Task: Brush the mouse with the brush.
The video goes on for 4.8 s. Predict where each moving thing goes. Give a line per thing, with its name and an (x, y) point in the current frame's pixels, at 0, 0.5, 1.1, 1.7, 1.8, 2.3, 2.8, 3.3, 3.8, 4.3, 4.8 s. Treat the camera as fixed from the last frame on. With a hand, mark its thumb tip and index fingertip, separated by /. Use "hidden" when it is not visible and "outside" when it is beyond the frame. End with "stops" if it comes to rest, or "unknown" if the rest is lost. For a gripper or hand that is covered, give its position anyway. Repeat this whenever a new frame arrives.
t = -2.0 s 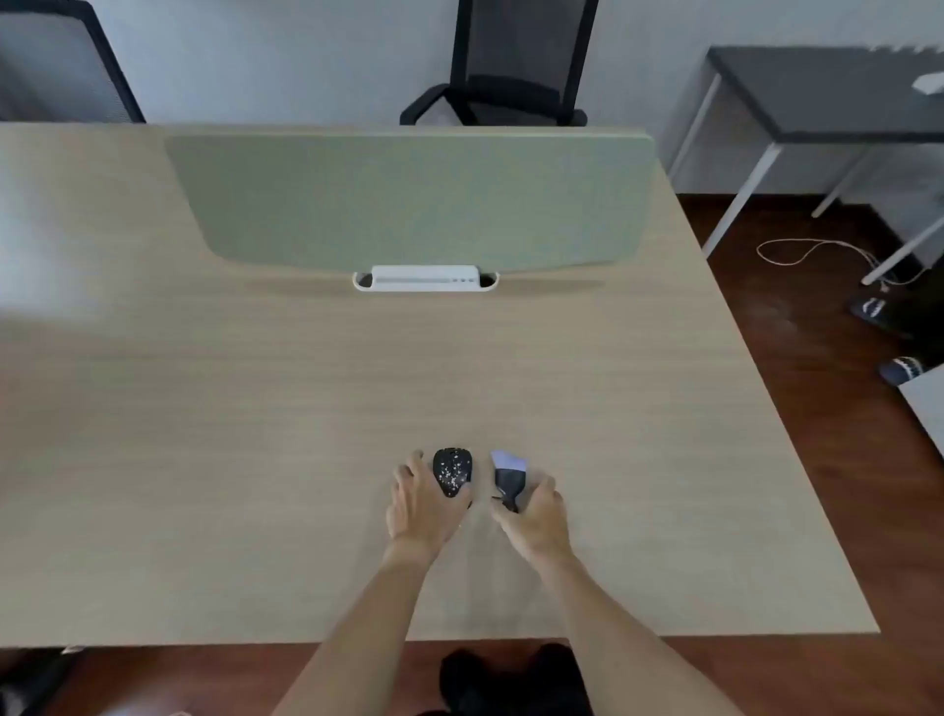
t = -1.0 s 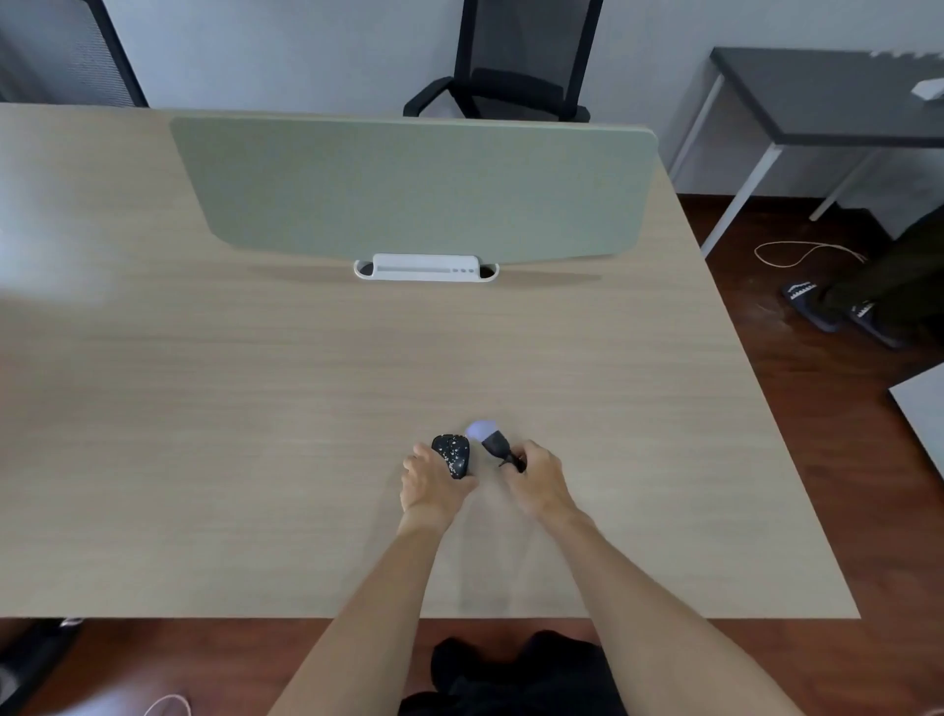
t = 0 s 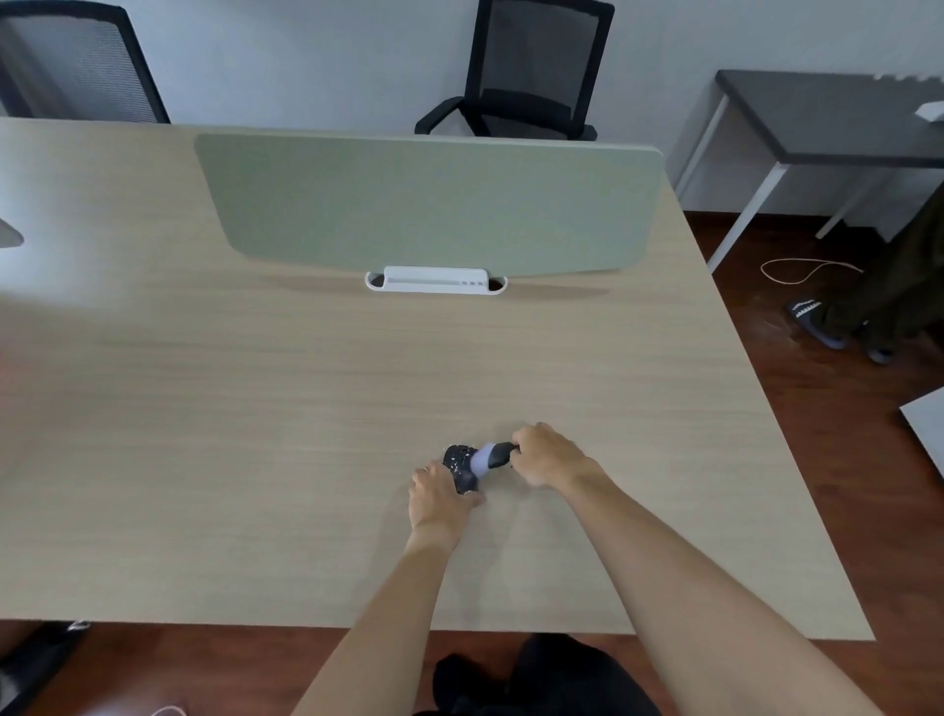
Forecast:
black brush with lavender bristles: (497, 456) (493, 451) (515, 442) (482, 433) (472, 439) (472, 449) (483, 451) (482, 454) (477, 458) (494, 455) (492, 436)
left hand: (484, 495)/(443, 479) (486, 494)/(452, 481) (493, 485)/(453, 473) (484, 487)/(452, 470) (482, 488)/(450, 469) (478, 493)/(447, 469) (465, 504)/(443, 473) (457, 515)/(453, 487) (449, 508)/(440, 452) (445, 498)/(442, 467) (454, 483)/(432, 461)
right hand: (529, 453)/(528, 462) (521, 446)/(516, 449) (540, 426)/(531, 434) (513, 417)/(498, 427) (501, 425)/(488, 434) (504, 434)/(488, 440) (512, 437)/(497, 444) (509, 443)/(498, 455) (502, 442)/(485, 447) (516, 438)/(504, 442) (517, 426)/(504, 426)

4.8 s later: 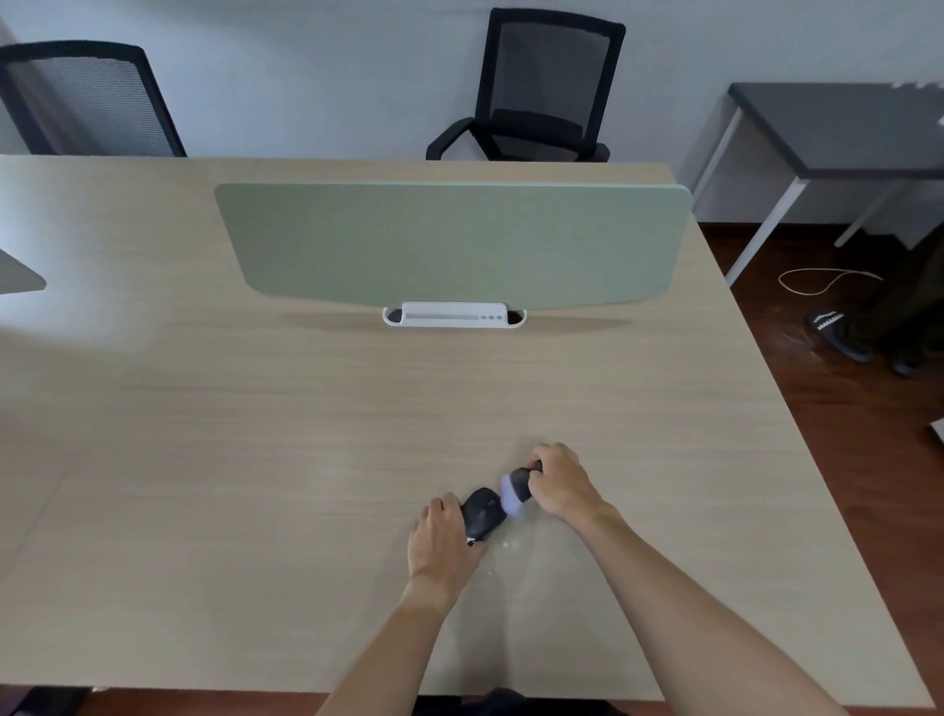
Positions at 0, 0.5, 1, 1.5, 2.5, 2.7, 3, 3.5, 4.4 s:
black brush with lavender bristles: (519, 486) (506, 482) (499, 503) (508, 494) (520, 496) (522, 505) (506, 524) (500, 523) (525, 491)
left hand: (481, 537)/(457, 513) (485, 535)/(482, 494) (500, 536)/(477, 500) (484, 529)/(477, 506) (467, 521)/(493, 482) (463, 519)/(493, 484) (456, 517)/(482, 488) (464, 520)/(473, 507) (473, 527)/(461, 501)
right hand: (545, 476)/(531, 475) (536, 478)/(529, 481) (531, 495)/(524, 501) (537, 488)/(530, 495) (542, 489)/(534, 489) (542, 498)/(531, 498) (531, 515)/(514, 512) (522, 512)/(508, 509) (544, 492)/(541, 491)

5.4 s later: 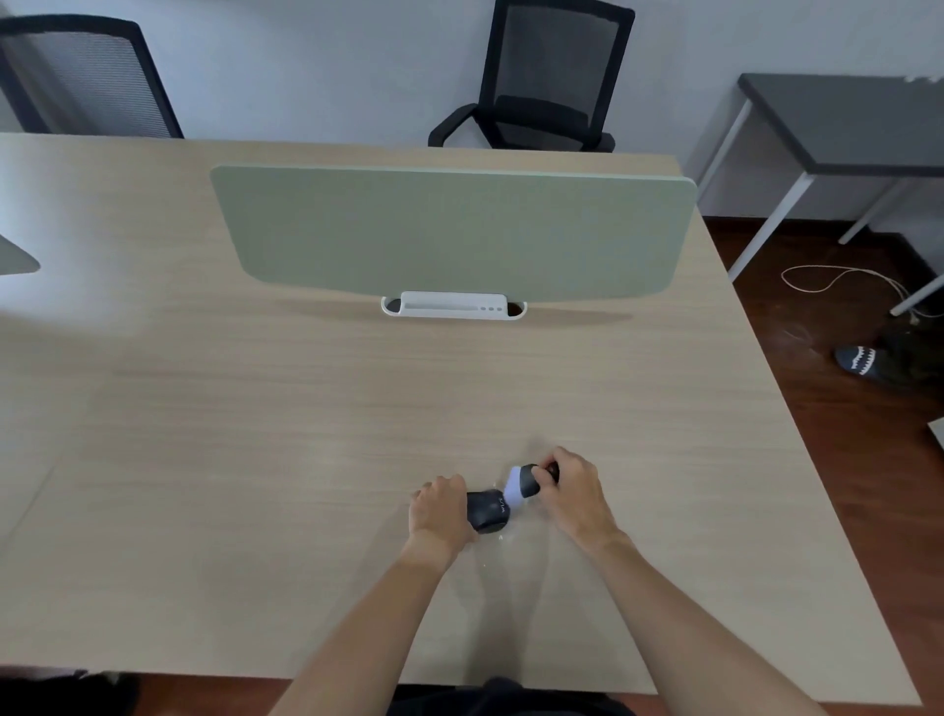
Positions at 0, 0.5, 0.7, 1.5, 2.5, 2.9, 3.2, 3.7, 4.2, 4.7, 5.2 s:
black brush with lavender bristles: (528, 481) (512, 496) (492, 505) (497, 498) (496, 488) (482, 492) (486, 472) (509, 460) (505, 477) (507, 486) (490, 511)
left hand: (462, 526)/(454, 499) (484, 530)/(461, 498) (499, 534)/(465, 498) (505, 533)/(455, 474) (488, 540)/(455, 504) (485, 544)/(455, 503) (484, 544)/(458, 503) (485, 547)/(458, 502) (481, 547)/(456, 503) (481, 546)/(455, 504) (482, 545)/(454, 492)
right hand: (545, 475)/(544, 481) (526, 482)/(527, 493) (503, 496)/(509, 504) (511, 482)/(513, 490) (507, 474)/(509, 481) (490, 485)/(496, 489) (505, 466)/(503, 471) (517, 458)/(526, 472) (523, 479)/(518, 480) (520, 490)/(515, 492) (507, 507)/(503, 506)

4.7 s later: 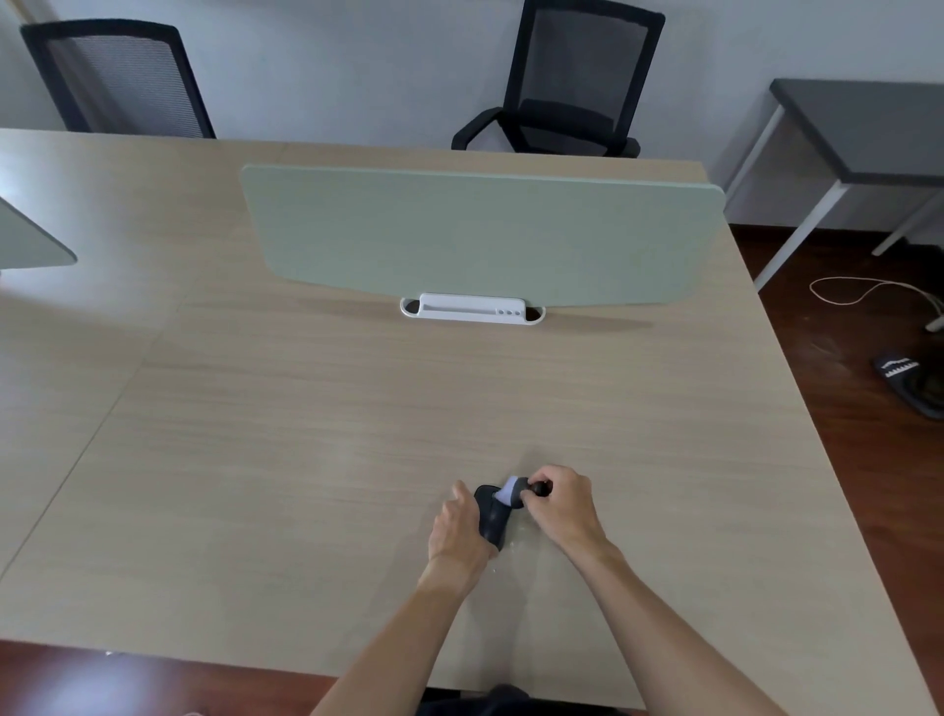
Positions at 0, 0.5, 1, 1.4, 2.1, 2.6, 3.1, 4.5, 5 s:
black brush with lavender bristles: (519, 492) (501, 516) (499, 478) (501, 473) (516, 507) (516, 520) (527, 519) (533, 515) (537, 522)
left hand: (491, 551)/(467, 507) (493, 550)/(466, 495) (496, 551)/(449, 477) (497, 552)/(448, 480) (492, 554)/(481, 493) (476, 524)/(484, 484) (469, 526)/(479, 494) (456, 510)/(496, 492) (465, 536)/(477, 495)
right hand: (533, 497)/(527, 498) (519, 513)/(515, 512) (512, 484)/(512, 486) (517, 476)/(518, 486) (533, 512)/(536, 519) (532, 520)/(531, 518) (541, 529)/(540, 528) (547, 525)/(549, 526) (547, 540)/(551, 545)

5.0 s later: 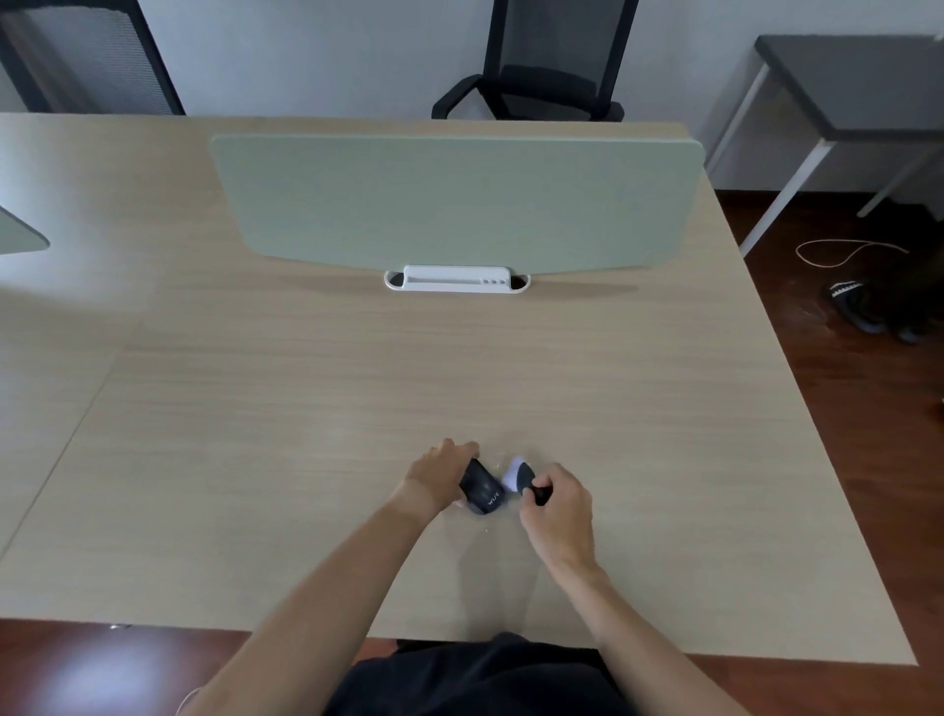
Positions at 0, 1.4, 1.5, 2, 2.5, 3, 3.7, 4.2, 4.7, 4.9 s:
black brush with lavender bristles: (525, 480) (521, 460) (502, 482) (496, 486) (483, 471) (497, 455) (477, 477) (465, 483) (499, 455) (488, 471)
left hand: (457, 498)/(467, 459) (477, 495)/(453, 465) (467, 487)/(453, 464) (455, 491)/(455, 469) (471, 483)/(450, 467) (468, 506)/(445, 475) (456, 508)/(443, 471) (451, 514)/(443, 473) (477, 508)/(439, 469) (483, 503)/(448, 473)
right hand: (536, 497)/(539, 500) (540, 468)/(537, 466) (524, 481)/(519, 479) (514, 486)/(510, 481) (497, 467)/(498, 468) (513, 457)/(512, 456) (494, 468)/(495, 467) (475, 475)/(482, 477) (518, 462)/(512, 458) (509, 479)/(504, 476)

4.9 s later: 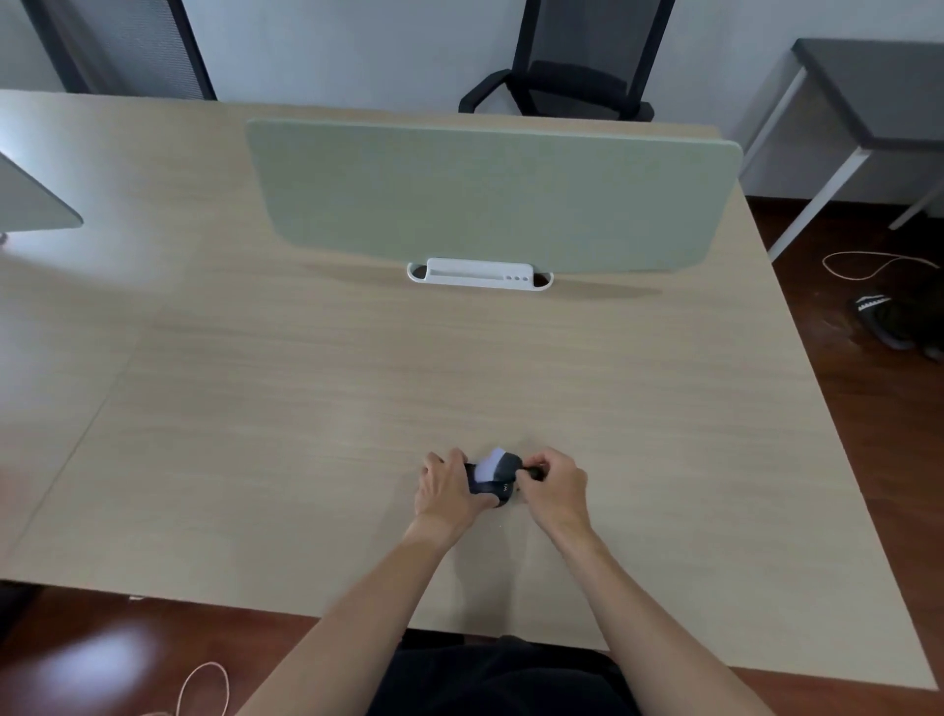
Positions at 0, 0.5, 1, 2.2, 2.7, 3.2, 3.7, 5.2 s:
black computer mouse: (487, 484) (480, 472) (478, 468) (476, 469) (479, 470) (485, 471) (486, 474) (481, 491)
black brush with lavender bristles: (506, 468) (505, 477) (495, 468) (512, 449) (496, 452) (491, 448) (492, 449) (504, 480)
left hand: (499, 500)/(465, 468) (505, 497)/(467, 447) (507, 491)/(460, 440) (491, 502)/(457, 461) (488, 505)/(463, 474) (490, 508)/(475, 485) (489, 508)/(470, 483) (447, 499)/(479, 431)
right hand: (527, 477)/(521, 474) (530, 477)/(524, 482) (514, 476)/(511, 478) (529, 459)/(529, 462) (510, 456)/(523, 470) (509, 452)/(517, 464) (515, 449)/(520, 460) (528, 471)/(512, 470)

